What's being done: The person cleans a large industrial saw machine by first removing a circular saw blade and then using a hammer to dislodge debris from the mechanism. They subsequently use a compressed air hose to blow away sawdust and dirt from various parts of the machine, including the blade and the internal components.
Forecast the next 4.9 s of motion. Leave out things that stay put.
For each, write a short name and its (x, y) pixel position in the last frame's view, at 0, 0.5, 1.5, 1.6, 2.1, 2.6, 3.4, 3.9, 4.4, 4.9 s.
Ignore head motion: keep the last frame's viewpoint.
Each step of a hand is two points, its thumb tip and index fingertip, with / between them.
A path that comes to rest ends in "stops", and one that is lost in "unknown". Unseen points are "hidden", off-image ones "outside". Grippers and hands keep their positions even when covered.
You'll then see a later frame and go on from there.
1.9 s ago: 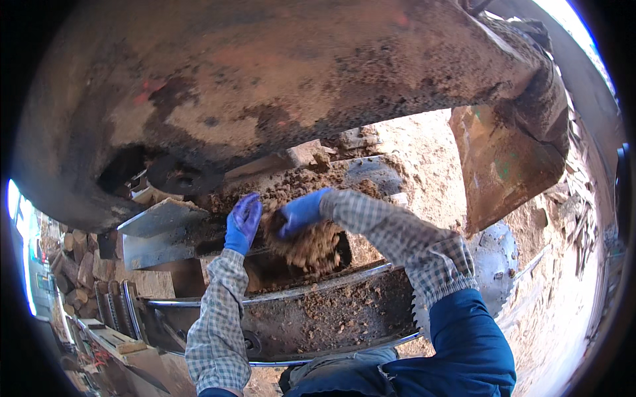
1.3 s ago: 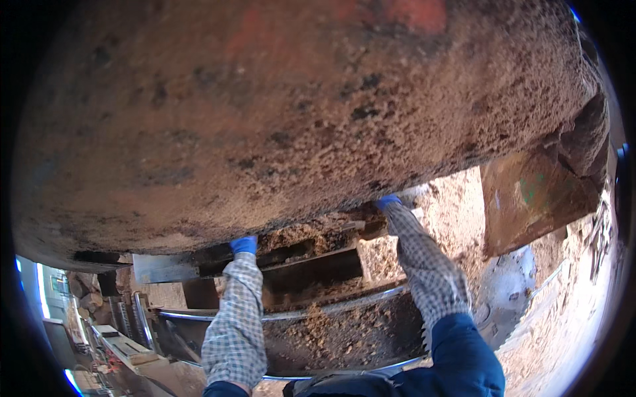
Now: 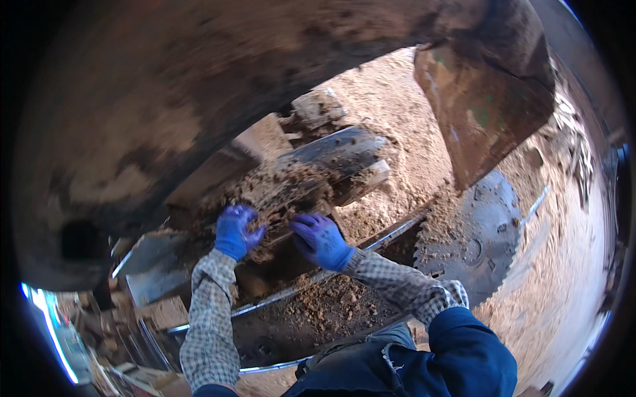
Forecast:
dark round metal flange: (265, 349) (265, 349) (265, 349) (265, 349) (271, 338) (241, 340) stops
left hand: (262, 222)/(254, 208) (245, 255)/(232, 245) (273, 359)/(249, 357) (279, 364)/(250, 363) (286, 346)/(263, 329) (248, 336)/(228, 334) (263, 353)/(251, 345) (281, 314)/(266, 309) (311, 344)/(313, 340) (247, 393)/(250, 374)
right hand: (296, 232)/(293, 217) (244, 209)/(248, 191) (318, 299)/(313, 283) (358, 278)/(360, 260) (280, 328)/(268, 316) (361, 281)/(369, 261) (287, 288)/(292, 271) (321, 300)/(317, 287) (315, 342)/(308, 338) (243, 379)/(241, 378)

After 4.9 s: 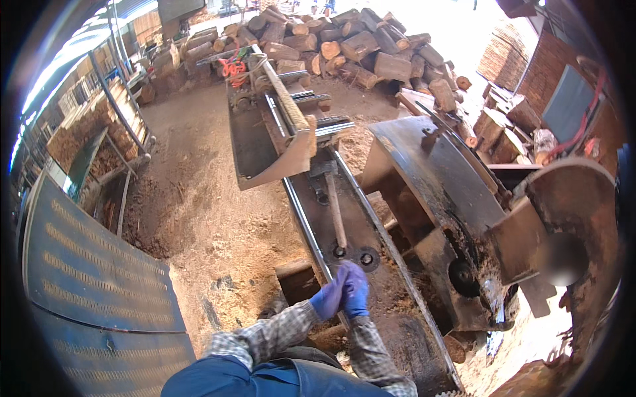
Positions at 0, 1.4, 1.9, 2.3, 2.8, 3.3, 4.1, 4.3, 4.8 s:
green air blow gun: (241, 54) (241, 54) (236, 55) (226, 68) (206, 101) (243, 324) (443, 357) (473, 342) (492, 335)
orange coiled air hose: (234, 69) (234, 69) (234, 69) (231, 62) (196, 74) (203, 181) (284, 290) (309, 255) (359, 296)
left hand: (338, 270)/(361, 276) (210, 70)/(208, 68) (242, 69)/(245, 68) (242, 63)/(244, 61) (215, 96)/(224, 91) (220, 303)/(245, 308) (243, 290)/(256, 288) (288, 329)/(292, 325) (380, 364)/(382, 359)
right hand: (356, 268)/(351, 263) (279, 297)/(279, 300) (250, 293)/(251, 299) (244, 254)/(247, 262) (202, 158)/(223, 158) (219, 318)/(237, 305) (442, 357)/(426, 354) (476, 342)/(457, 347) (496, 330)/(483, 341)

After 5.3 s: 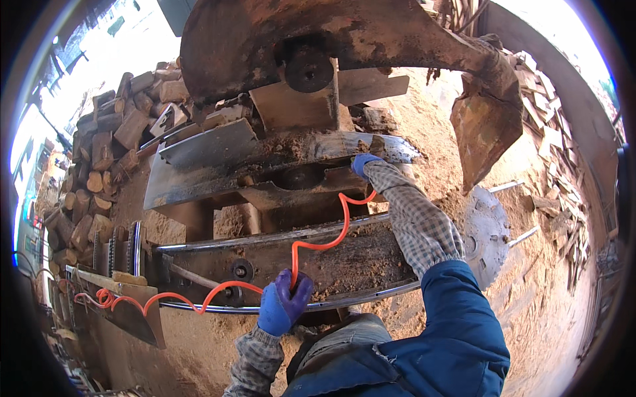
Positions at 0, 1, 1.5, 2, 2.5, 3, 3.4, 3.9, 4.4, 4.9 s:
green air blow gun: (355, 161) (255, 176) (381, 163) (391, 121) (315, 72) (352, 56) (342, 47) (321, 49) (338, 53) (294, 90)
orange coiled air hose: (253, 288) (221, 301) (257, 300) (267, 285) (196, 297) (192, 311) (190, 299) (197, 272) (221, 268) (200, 297)
left hand: (307, 283)/(304, 284) (259, 294)/(255, 295) (307, 302)/(299, 299) (284, 297)/(281, 294) (230, 313)/(221, 298) (234, 336)/(215, 314) (234, 330)/(214, 302) (244, 317)/(220, 284) (260, 341)/(236, 307) (228, 347)/(212, 328)
right hand: (353, 166)/(360, 166) (260, 173)/(270, 183) (377, 163)/(377, 181) (395, 127)/(390, 142) (321, 68)/(327, 94) (337, 56)/(346, 86) (322, 54)/(340, 79) (312, 51)/(327, 70) (320, 55)/(330, 77) (280, 99)/(300, 114)

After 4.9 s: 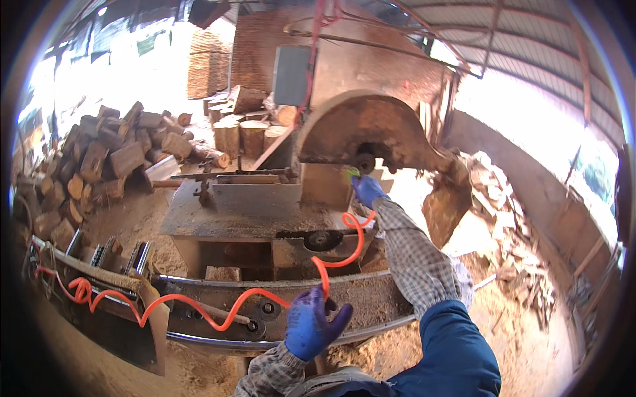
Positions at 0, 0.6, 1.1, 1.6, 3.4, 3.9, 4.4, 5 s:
green air blow gun: (353, 174) (394, 167) (348, 176) (368, 213) (350, 310) (431, 314) (452, 302) (320, 309)
orange coiled air hose: (276, 301) (303, 294) (284, 309) (293, 325) (269, 352) (300, 372) (345, 359) (247, 353)
left hand: (350, 308)/(332, 299) (380, 303)/(363, 298) (358, 307)/(340, 292) (360, 326)/(345, 312) (347, 358)/(330, 357) (370, 374)/(358, 367) (378, 371)/(367, 357) (304, 359)/(296, 347)
right hand: (355, 175)/(360, 188) (389, 163)/(391, 177) (353, 172)/(354, 191) (369, 209)/(368, 221) (353, 312)/(354, 321) (430, 312)/(424, 323) (453, 300)/(448, 311) (322, 315)/(323, 323)

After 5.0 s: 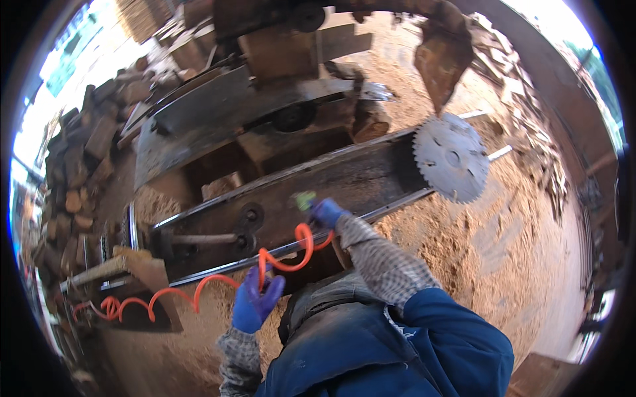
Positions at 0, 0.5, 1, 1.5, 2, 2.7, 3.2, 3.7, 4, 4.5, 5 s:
green air blow gun: (305, 200) (391, 142) (272, 187) (357, 105) (304, 120) (318, 89) (410, 102) (374, 90) (383, 122) (373, 115) (365, 56)
orange coiled air hose: (234, 283) (274, 260) (241, 242) (270, 212) (250, 230) (248, 203) (283, 213) (267, 204) (285, 218) (281, 208) (266, 185)
left hand: (281, 282)/(271, 267) (334, 261)/(317, 242) (269, 236)/(257, 231) (323, 191)/(305, 180) (301, 200)/(280, 193) (303, 183)/(281, 170) (349, 202)/(332, 185) (338, 183)/(318, 171) (350, 195)/(335, 191) (340, 186)/(323, 179) (327, 173)/(307, 154)
right hand: (310, 207)/(313, 216) (385, 140)/(390, 149) (273, 180)/(283, 195) (356, 103)/(354, 115) (300, 120)/(303, 135) (317, 92)/(319, 107) (397, 102)/(395, 115) (378, 90)/(377, 101) (381, 117)/(380, 130) (373, 114)/(367, 124) (365, 60)/(361, 72)

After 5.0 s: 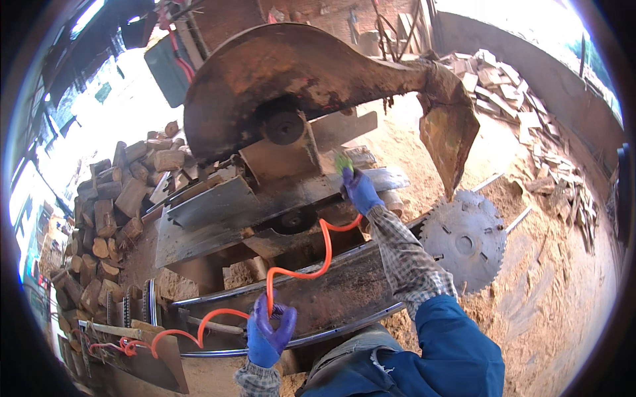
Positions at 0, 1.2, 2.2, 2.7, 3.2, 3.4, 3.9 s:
green air blow gun: (344, 164) (297, 134) (297, 137) (300, 138) (303, 137) (302, 137) (321, 206)
orange coiled air hose: (243, 315) (211, 312) (211, 301) (220, 306) (225, 309) (227, 309) (244, 322)
left hand: (290, 313)/(273, 295) (246, 315)/(226, 295) (247, 303)/(228, 285) (259, 309)/(236, 290) (267, 314)/(240, 294) (268, 313)/(242, 293) (281, 324)/(260, 309)
right hand: (343, 170)/(343, 181) (291, 133)/(303, 152) (294, 140)/(301, 159) (298, 143)/(306, 157) (301, 141)/(310, 153) (302, 139)/(309, 156) (319, 203)/(320, 216)

